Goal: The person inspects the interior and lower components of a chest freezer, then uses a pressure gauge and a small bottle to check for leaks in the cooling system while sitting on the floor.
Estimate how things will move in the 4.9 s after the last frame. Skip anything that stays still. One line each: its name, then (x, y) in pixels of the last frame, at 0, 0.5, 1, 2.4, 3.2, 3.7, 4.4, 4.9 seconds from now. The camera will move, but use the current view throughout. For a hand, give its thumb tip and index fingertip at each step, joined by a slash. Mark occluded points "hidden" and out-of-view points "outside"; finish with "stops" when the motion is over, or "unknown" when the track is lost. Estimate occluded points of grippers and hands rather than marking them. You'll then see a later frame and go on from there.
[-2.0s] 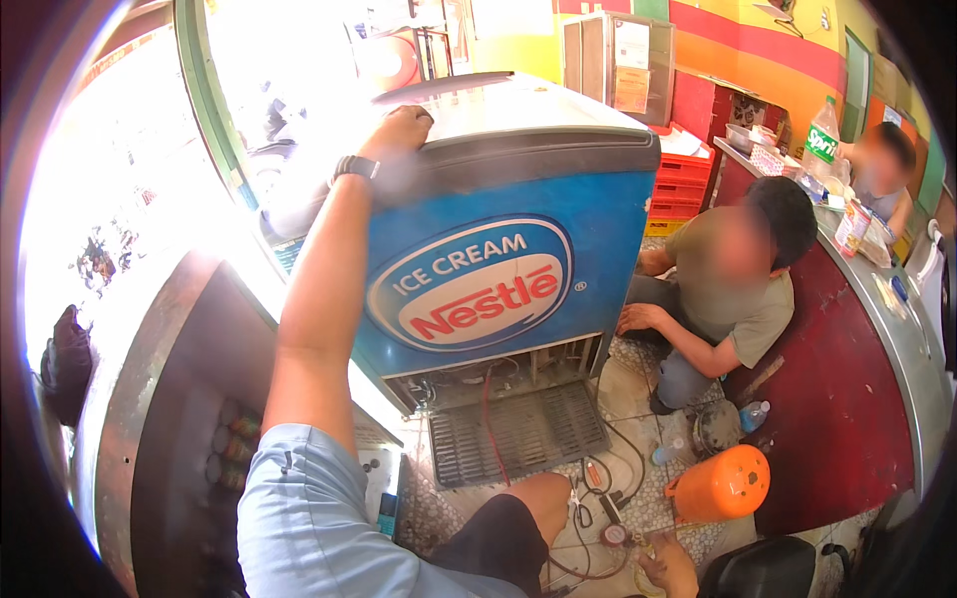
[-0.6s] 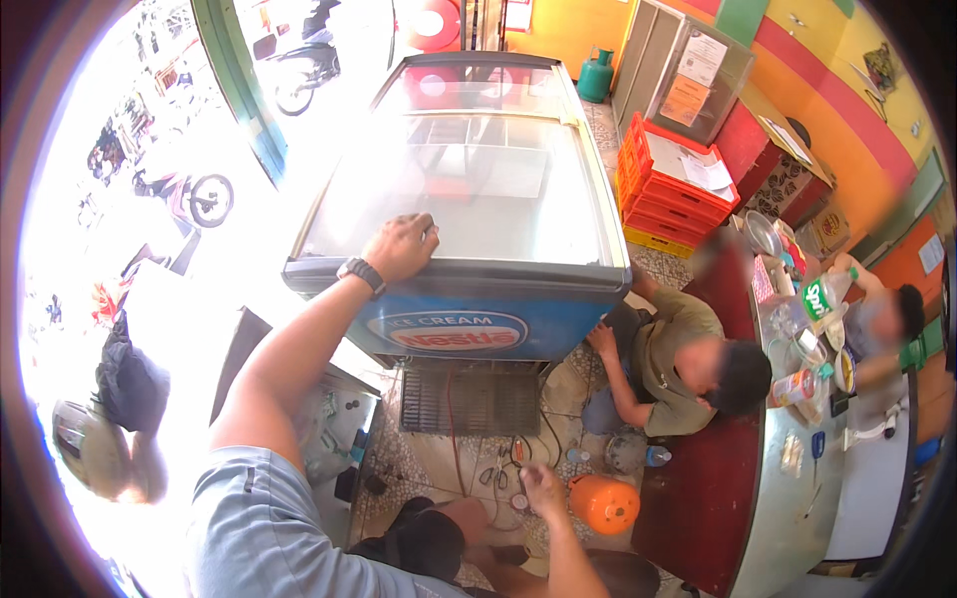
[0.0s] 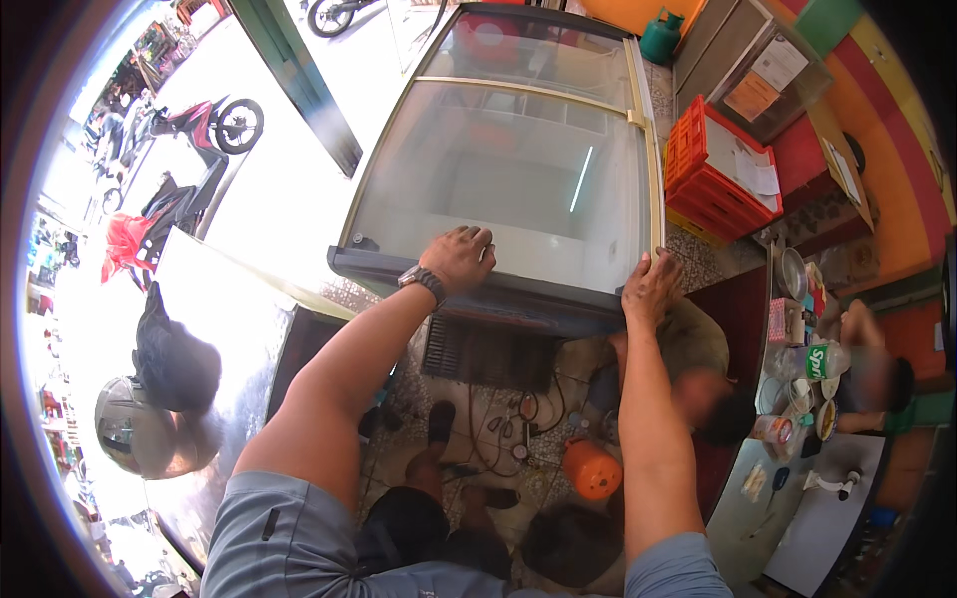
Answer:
sliding glass freezer lid: (501, 182) (501, 182) (503, 183) (512, 198) stops
left hand: (490, 248)/(484, 242) (497, 260)/(498, 238) (464, 277)/(460, 261) (542, 197)/(545, 165) (629, 138)/(619, 119) (641, 130)/(632, 120) (640, 123)/(630, 116) (612, 217)/(616, 186)
right hand: (647, 255)/(661, 250) (654, 266)/(666, 262) (654, 271)/(664, 268) (654, 270)/(665, 269) (647, 274)/(657, 274) (645, 273)/(657, 273) (641, 270)/(667, 262) (644, 271)/(664, 263)

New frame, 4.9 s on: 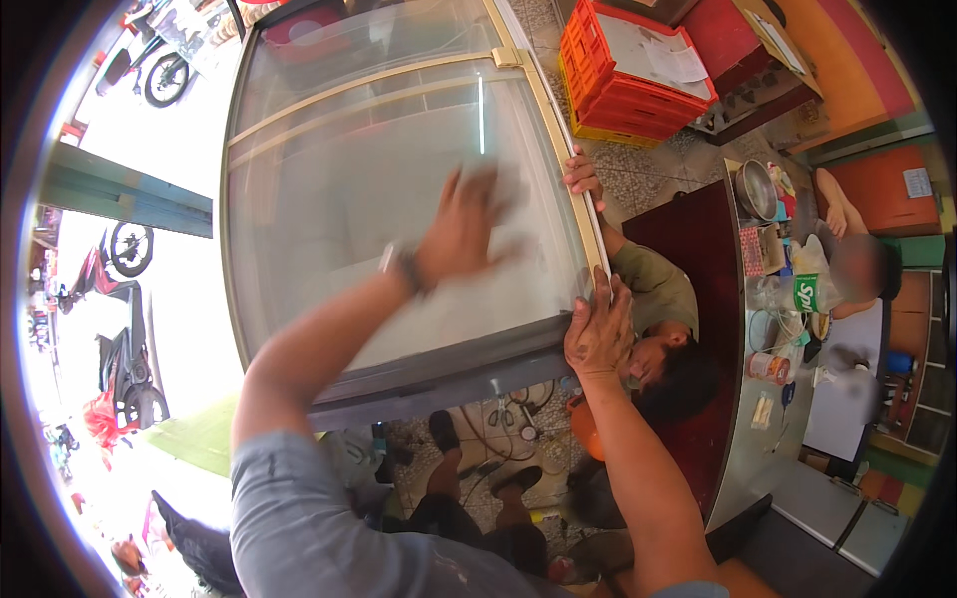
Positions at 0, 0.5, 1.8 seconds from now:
sliding glass freezer lid: (404, 209) (371, 172) (377, 100)
left hand: (508, 234)/(498, 184) (405, 322)/(400, 278) (226, 189)/(193, 177)

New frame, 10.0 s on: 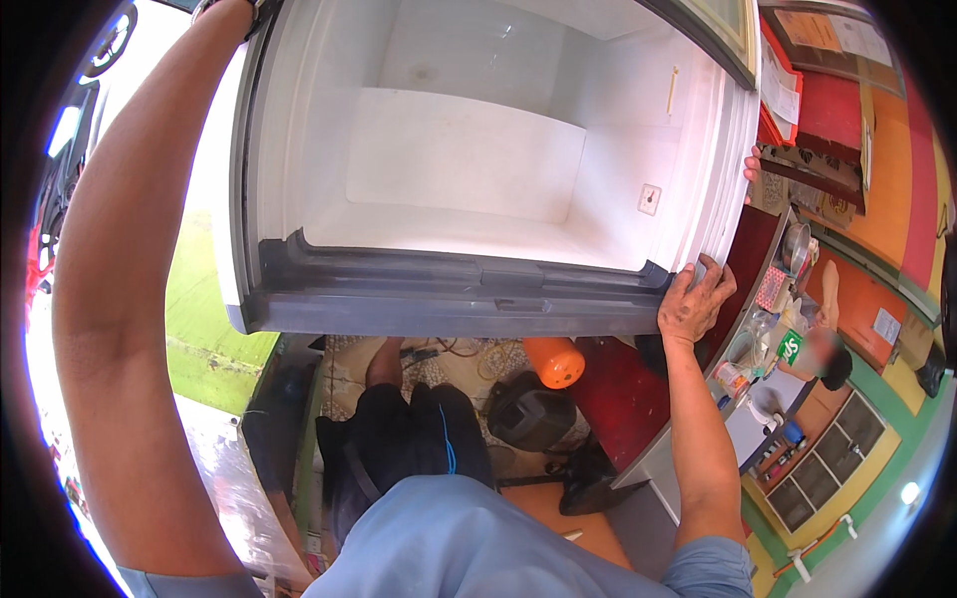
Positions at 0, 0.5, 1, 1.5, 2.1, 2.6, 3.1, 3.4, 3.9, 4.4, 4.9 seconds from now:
sliding glass freezer lid: (721, 27) (721, 27) (721, 27) (721, 27) (721, 27) (721, 27) (721, 27) (708, 31) outside outside (608, 20)
left hand: outside outside outside outside outside outside outside outside outside (334, 31)/(305, 14) (337, 146)/(288, 102)
right hand: (691, 266)/(707, 259) (688, 265)/(704, 257) (686, 265)/(701, 256) (685, 260)/(701, 252) (685, 261)/(702, 252) (690, 262)/(704, 255) (694, 261)/(705, 255) (695, 261)/(705, 256) (698, 259)/(718, 253) (690, 248)/(712, 237) (693, 251)/(708, 238)

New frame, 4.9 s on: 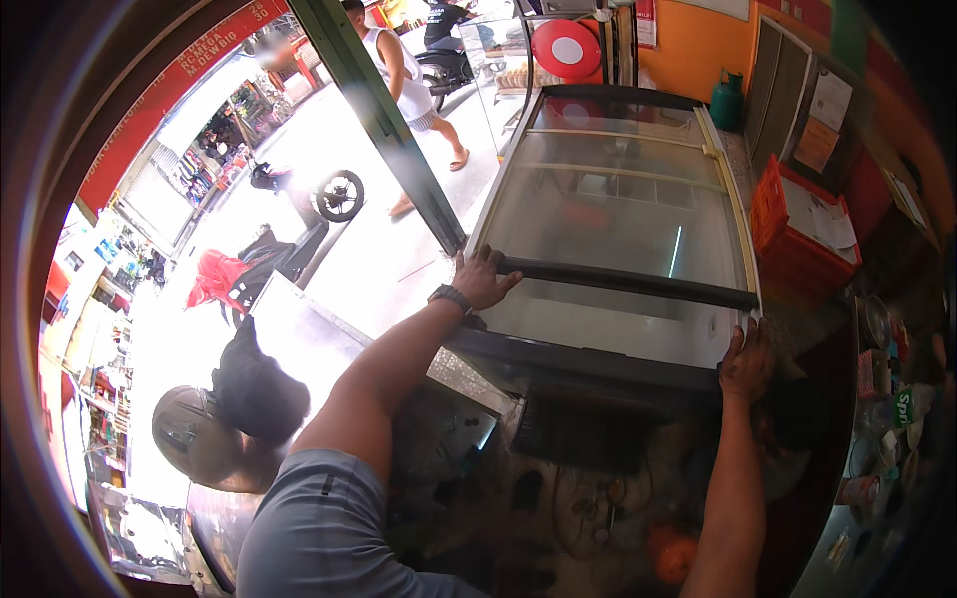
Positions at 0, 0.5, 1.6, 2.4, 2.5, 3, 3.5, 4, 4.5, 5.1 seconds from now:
sliding glass freezer lid: (621, 202) (608, 248) (598, 286) hidden hidden hidden hidden hidden hidden hidden
red charging hose: (557, 499) (557, 499) (557, 499) (557, 499) (557, 499) (560, 460) (560, 470) stops
left hand: (519, 275)/(498, 255) (509, 315)/(486, 290) (476, 300)/(465, 286) (542, 446)/(543, 440) (567, 473)/(568, 471) (565, 421)/(569, 428) (537, 402)/(523, 391) (546, 382)/(517, 363) (534, 368)/(514, 362) (555, 395)/(544, 374)

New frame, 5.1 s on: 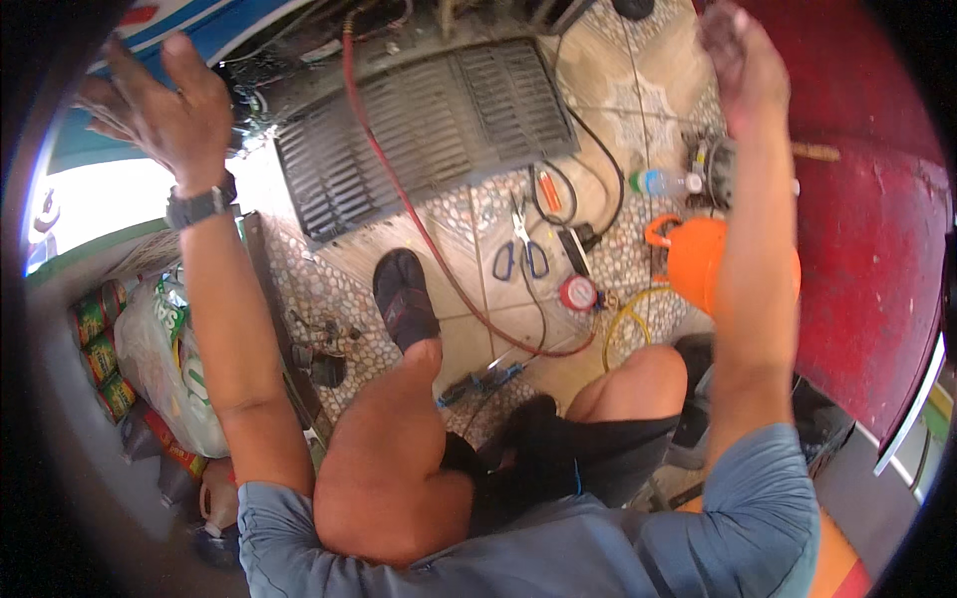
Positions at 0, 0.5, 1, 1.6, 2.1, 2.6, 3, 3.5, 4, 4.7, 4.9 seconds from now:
red pressure gauge with valve: (579, 295) (579, 295) (579, 292) (595, 303) (650, 322) (663, 297) (663, 286) (653, 286) (647, 289) (641, 294) (638, 294)
red charging hose: (419, 224) (410, 242) (426, 267) (453, 269) (443, 230) stops
right hand: (727, 10)/(704, 4) (469, 374)/(466, 352) (592, 301)/(598, 281) (606, 308)/(610, 283) (646, 338)/(661, 322) (643, 326)/(665, 311) (647, 316)/(665, 300) (639, 310)/(657, 295) (640, 301)/(658, 294) (639, 298)/(644, 304) (637, 300)/(643, 306)

